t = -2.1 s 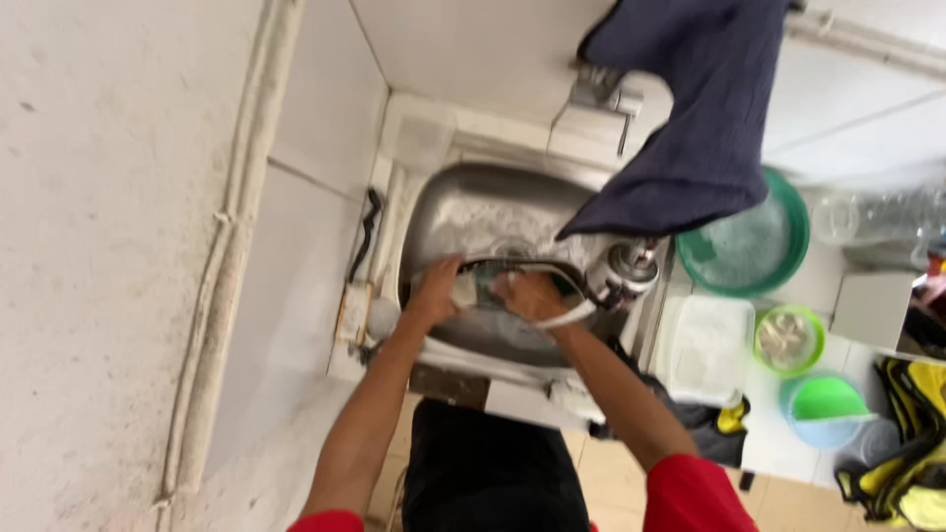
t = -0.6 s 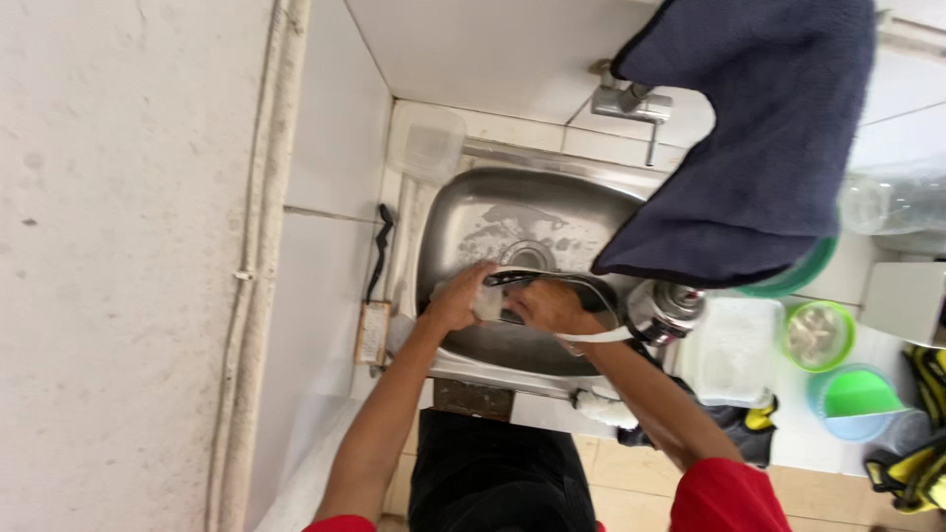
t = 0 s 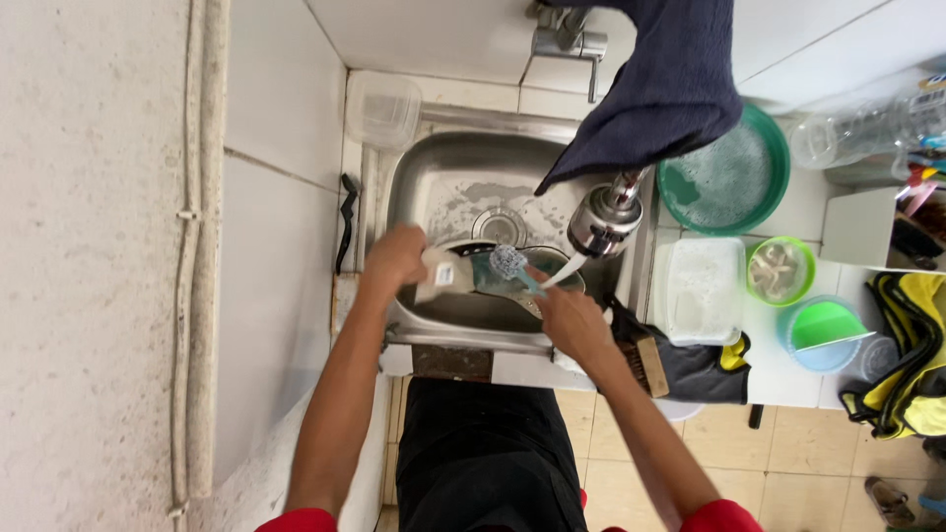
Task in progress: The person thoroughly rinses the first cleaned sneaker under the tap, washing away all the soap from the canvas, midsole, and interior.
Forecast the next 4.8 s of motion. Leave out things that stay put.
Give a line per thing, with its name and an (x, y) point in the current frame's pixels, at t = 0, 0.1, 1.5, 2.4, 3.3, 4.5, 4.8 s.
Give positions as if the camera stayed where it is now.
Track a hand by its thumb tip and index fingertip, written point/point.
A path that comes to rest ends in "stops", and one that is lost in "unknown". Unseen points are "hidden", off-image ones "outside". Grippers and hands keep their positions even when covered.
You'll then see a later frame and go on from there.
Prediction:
black high-top canvas sneaker: (495, 275) (504, 272) (495, 281) (480, 275) (472, 278) (482, 279) (488, 283)
light blue scrub brush: (522, 273) (499, 278) (474, 295) (414, 257) (388, 289) (451, 299) (575, 272)
left hand: (424, 275)/(420, 269) (451, 268)/(443, 264) (398, 255)/(442, 236) (362, 254)/(387, 247) (349, 253)/(385, 228) (383, 258)/(403, 278) (461, 259)/(469, 281)
right hand: (535, 300)/(529, 273) (510, 311)/(496, 285) (473, 323)/(465, 297) (422, 299)/(415, 297) (408, 332)/(392, 299) (464, 327)/(454, 301) (568, 290)/(579, 251)

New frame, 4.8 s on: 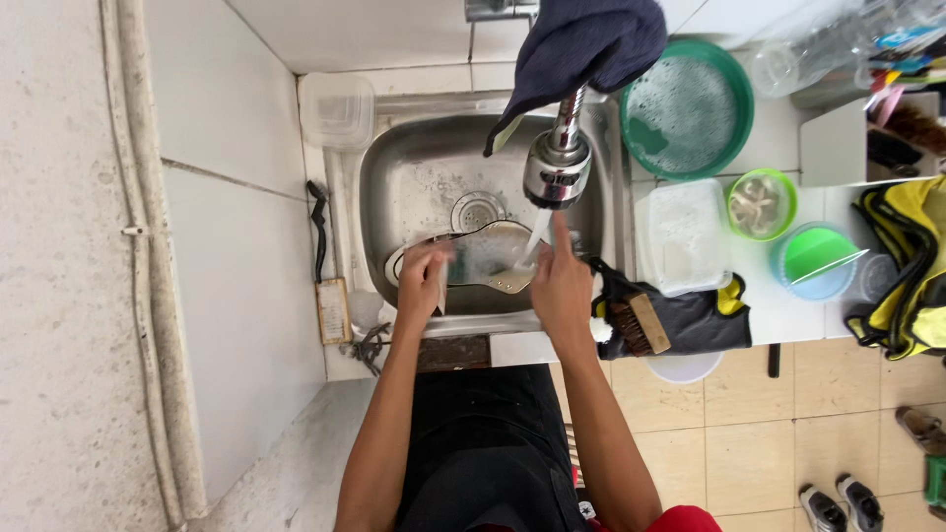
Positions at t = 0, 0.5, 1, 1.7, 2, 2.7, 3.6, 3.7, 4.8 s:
black high-top canvas sneaker: (470, 260) (458, 254) (443, 252) (458, 257) (467, 257) (503, 245) (497, 236) (498, 234) (482, 243)
left hand: (439, 239)/(452, 261) (418, 295)/(406, 253) (480, 249)/(483, 230) (431, 259)/(400, 223) (429, 254)/(409, 221) (483, 221)/(460, 214) (496, 252)/(480, 215) (495, 252)/(487, 223) (497, 284)/(470, 220)
right hand: (549, 252)/(555, 211) (479, 251)/(467, 251) (471, 236)/(448, 233) (484, 215)/(477, 219) (483, 204)/(483, 212) (534, 211)/(506, 217) (494, 232)/(482, 226) (489, 222)/(476, 218) (503, 222)/(499, 199)

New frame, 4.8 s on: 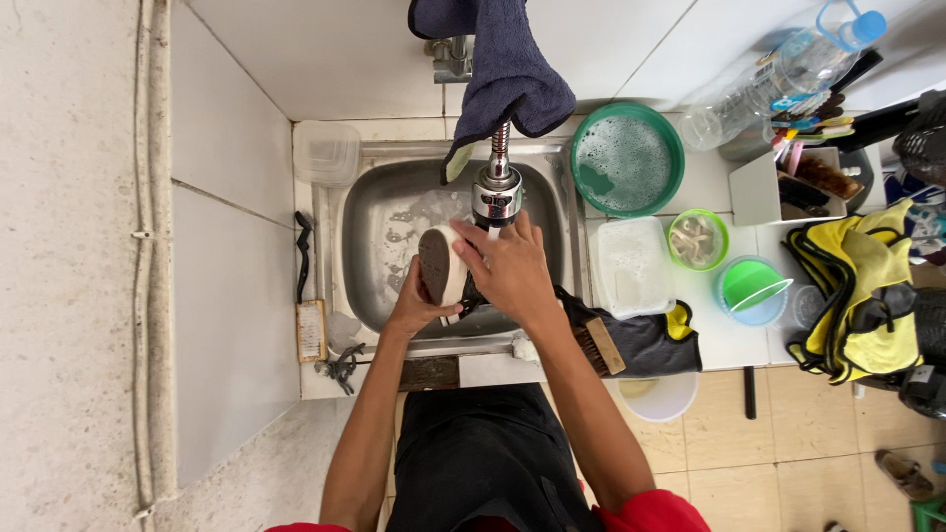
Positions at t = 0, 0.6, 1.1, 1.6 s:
black high-top canvas sneaker: (451, 273) (439, 279) (426, 269) (436, 287)
left hand: (464, 309)/(441, 253) (450, 314)/(441, 263) (409, 268)/(438, 261) (418, 272)/(452, 270)
right hand: (460, 245)/(458, 228) (461, 260)/(437, 255) (482, 267)/(449, 262) (490, 251)/(479, 249)

